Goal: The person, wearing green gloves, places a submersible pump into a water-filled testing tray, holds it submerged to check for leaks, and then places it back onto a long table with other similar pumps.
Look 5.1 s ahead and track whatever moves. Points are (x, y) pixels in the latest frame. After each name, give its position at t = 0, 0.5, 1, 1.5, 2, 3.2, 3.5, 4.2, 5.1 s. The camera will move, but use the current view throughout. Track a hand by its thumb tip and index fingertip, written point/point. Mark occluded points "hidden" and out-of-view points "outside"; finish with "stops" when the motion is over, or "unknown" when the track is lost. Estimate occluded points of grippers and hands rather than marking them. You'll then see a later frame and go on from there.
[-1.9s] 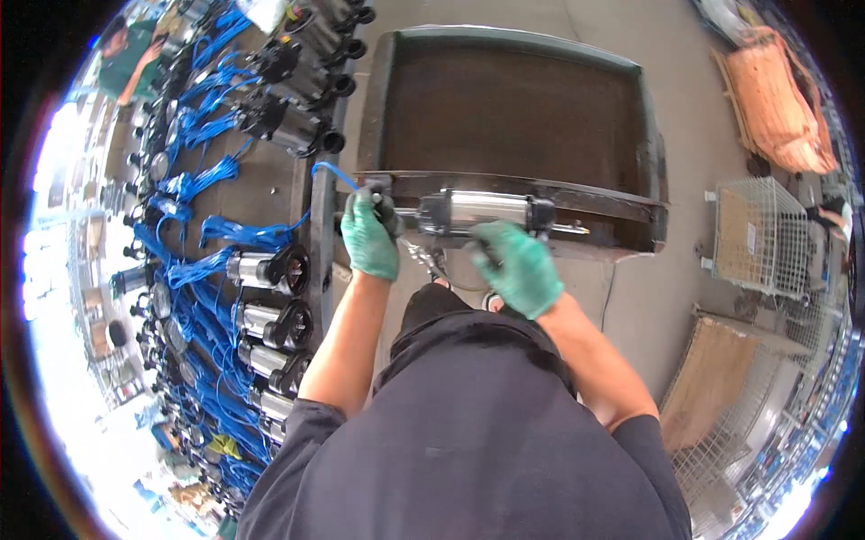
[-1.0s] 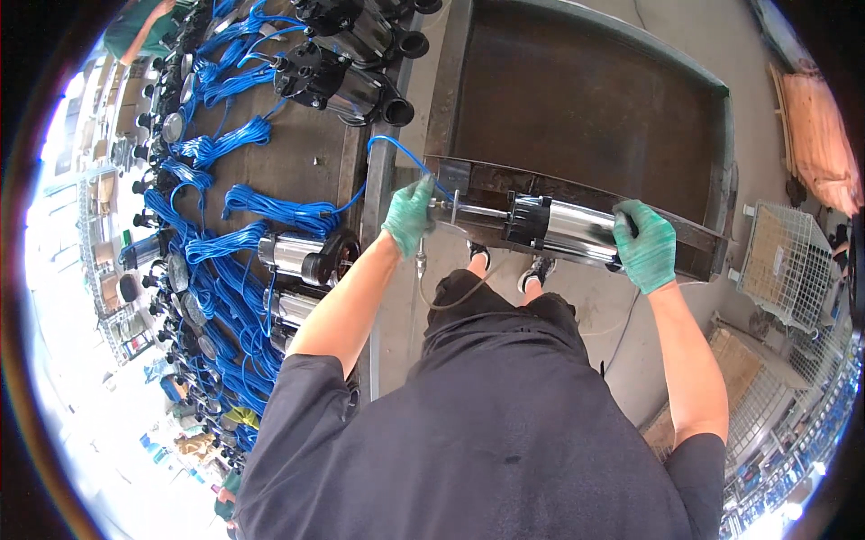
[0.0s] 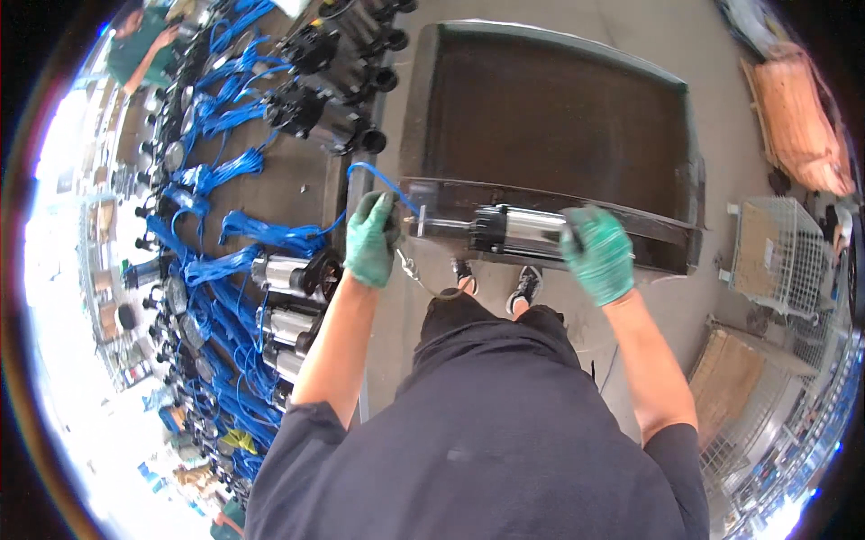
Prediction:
steel and black submersible pump: (530, 232) (569, 246) (569, 246) (528, 233) (624, 187) (549, 150) stops
air hose with metal nozzle: (406, 263) (647, 246) (690, 250) stops
metal T-handle air fitting: (435, 223) (435, 223) (435, 223) (434, 216) (537, 130) (477, 148) (474, 139) stops
left hand: (387, 194)/(396, 197) (561, 215)/(560, 196) (433, 267)/(436, 260) (405, 214)/(406, 205) (403, 188)/(401, 180) (459, 155)/(447, 166) (454, 158)/(442, 164) (447, 152)/(433, 167) (444, 151)/(432, 165)
right hand: (564, 232)/(566, 215) (635, 290)/(646, 283) (681, 272)/(688, 271) (588, 223)/(582, 213) (704, 212)/(706, 201) (583, 146)/(583, 137) (627, 144)/(626, 134) (664, 182)/(667, 186) (662, 183)/(664, 190)

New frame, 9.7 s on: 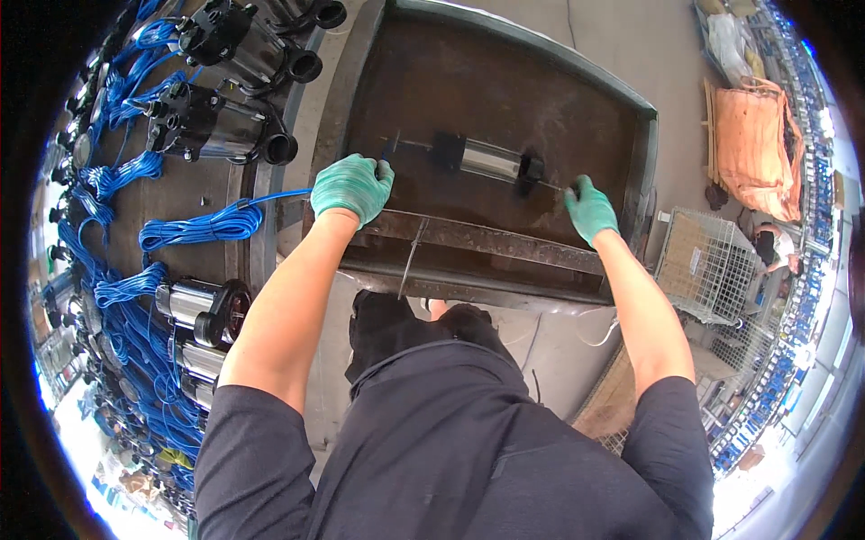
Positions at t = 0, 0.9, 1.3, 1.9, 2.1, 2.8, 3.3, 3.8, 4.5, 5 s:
steel and black submersible pump: (489, 161) (519, 173) (537, 219) (469, 257) stops
metal T-handle air fitting: (408, 143) (426, 154) (407, 177) (357, 244) (357, 244) (360, 243) (363, 251) stops
left hand: (384, 161)/(369, 179) (384, 152)/(369, 161) (244, 193)/(251, 207) (293, 345)/(287, 338) (326, 310)/(314, 274) (354, 223)/(355, 222) (348, 253)/(350, 238) (351, 245)/(353, 231) (356, 231)/(355, 236) (349, 220)/(350, 219)
right hand: (570, 191)/(581, 182) (564, 174)/(574, 151) (611, 235)/(607, 226) (531, 278)/(534, 269) (524, 277)/(530, 265) (523, 278)/(530, 267) (533, 278)/(532, 268) stops

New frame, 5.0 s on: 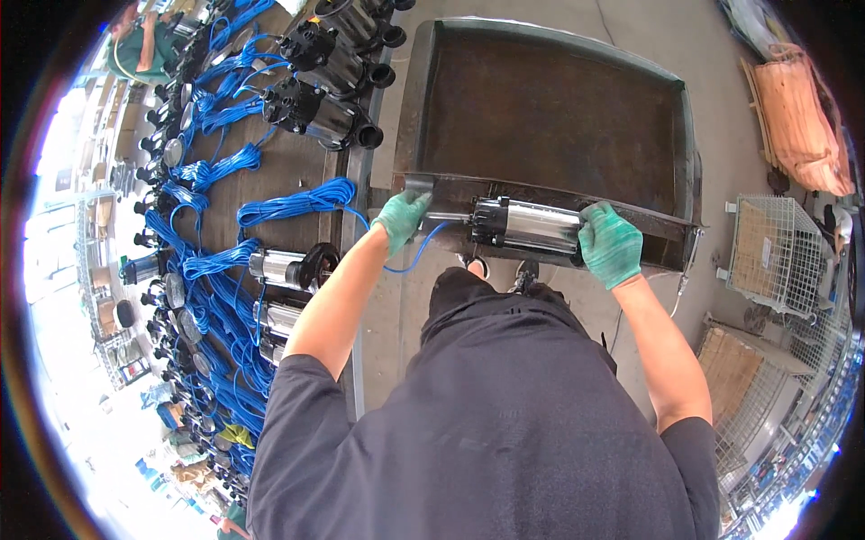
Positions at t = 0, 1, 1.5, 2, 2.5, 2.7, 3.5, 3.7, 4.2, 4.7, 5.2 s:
steel and black submersible pump: (532, 227) (523, 221) (519, 218) (518, 218) (516, 219) (518, 217) (513, 217) (513, 217) (558, 225) (580, 225) (583, 225)
metal T-handle air fitting: (438, 216) (406, 184) stops
metal shaft sleeve: hidden (602, 244) (599, 245) (602, 243) (595, 241) (595, 240) (609, 238) (670, 249) hidden hidden hidden
left hand: (426, 193)/(428, 195) (485, 243)/(476, 203) (486, 245)/(469, 203) (487, 241)/(471, 202) (487, 244)/(472, 203) (487, 243)/(471, 202) (404, 240)/(394, 244) (418, 243)/(416, 250) (444, 217)/(446, 230) (547, 240)/(538, 237) (547, 238)/(535, 238)
right hand: (586, 226)/(585, 217) (608, 259)/(614, 247) (604, 255)/(604, 248) (614, 235)/(608, 254) (600, 253)/(593, 224) (596, 247)/(594, 224) (622, 256)/(622, 248) (663, 265)/(662, 263) (653, 239)/(657, 238) (614, 230)/(620, 224) (614, 230)/(621, 217)

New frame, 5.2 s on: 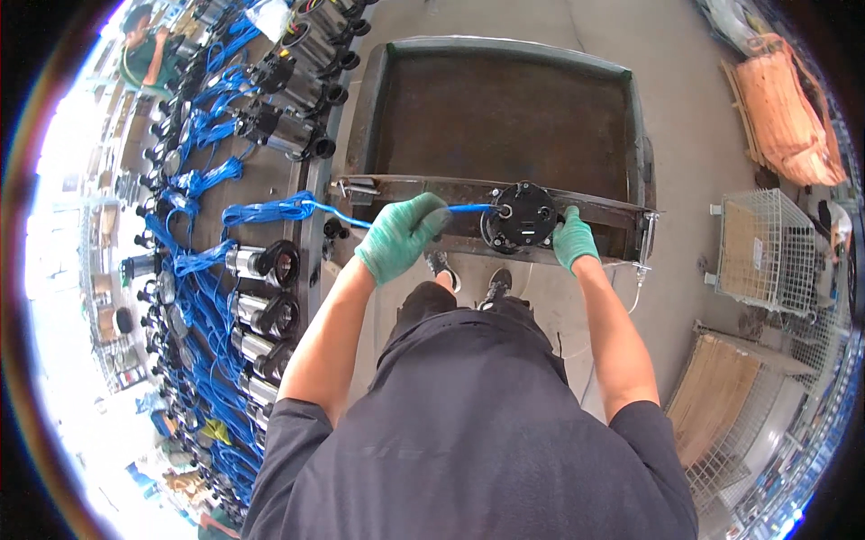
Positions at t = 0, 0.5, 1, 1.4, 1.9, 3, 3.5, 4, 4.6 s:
steel and black submersible pump: (522, 219) (515, 207) (473, 213) (490, 212) (456, 209) (267, 212) stops
steel and black submersible pump: (284, 131) (284, 131) (284, 131) (284, 131) (284, 131) (284, 131) (286, 125) (284, 134) (490, 208)
coiled blue power cable: (268, 211) (268, 211) (268, 211) (261, 211) (159, 246) (158, 244) (193, 214) stops
left hand: (447, 215)/(442, 219) (395, 195)/(394, 198) (349, 209)/(344, 213) (318, 186)/(309, 207) (191, 251)/(203, 239) (207, 227)/(196, 238) (236, 116)/(249, 112) (245, 118)/(264, 126) (359, 139)/(386, 160)
right hand: (560, 224)/(570, 212) (558, 220)/(566, 208) (510, 202)/(519, 186) (528, 205)/(531, 186) (497, 217)/(486, 203) (330, 189)/(347, 184) (535, 253)/(541, 254) (526, 270)/(530, 269) (497, 241)/(493, 218)

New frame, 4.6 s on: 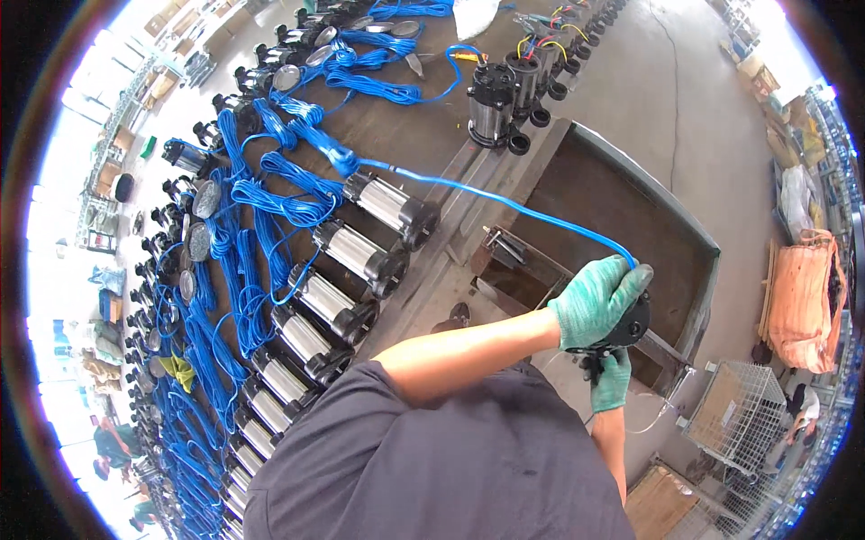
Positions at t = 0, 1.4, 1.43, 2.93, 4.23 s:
steel and black submersible pump: (615, 328) (559, 307) (561, 306) (550, 296) (554, 300)
left hand: (641, 270)/(630, 287) (536, 295)/(523, 280) (536, 298)/(523, 280) (533, 301)/(521, 273) (539, 306)/(527, 281)
right hand: (603, 353)/(605, 333) (639, 365)/(649, 364) (645, 375)/(653, 377) (665, 380)/(658, 390) (623, 344)/(613, 340)

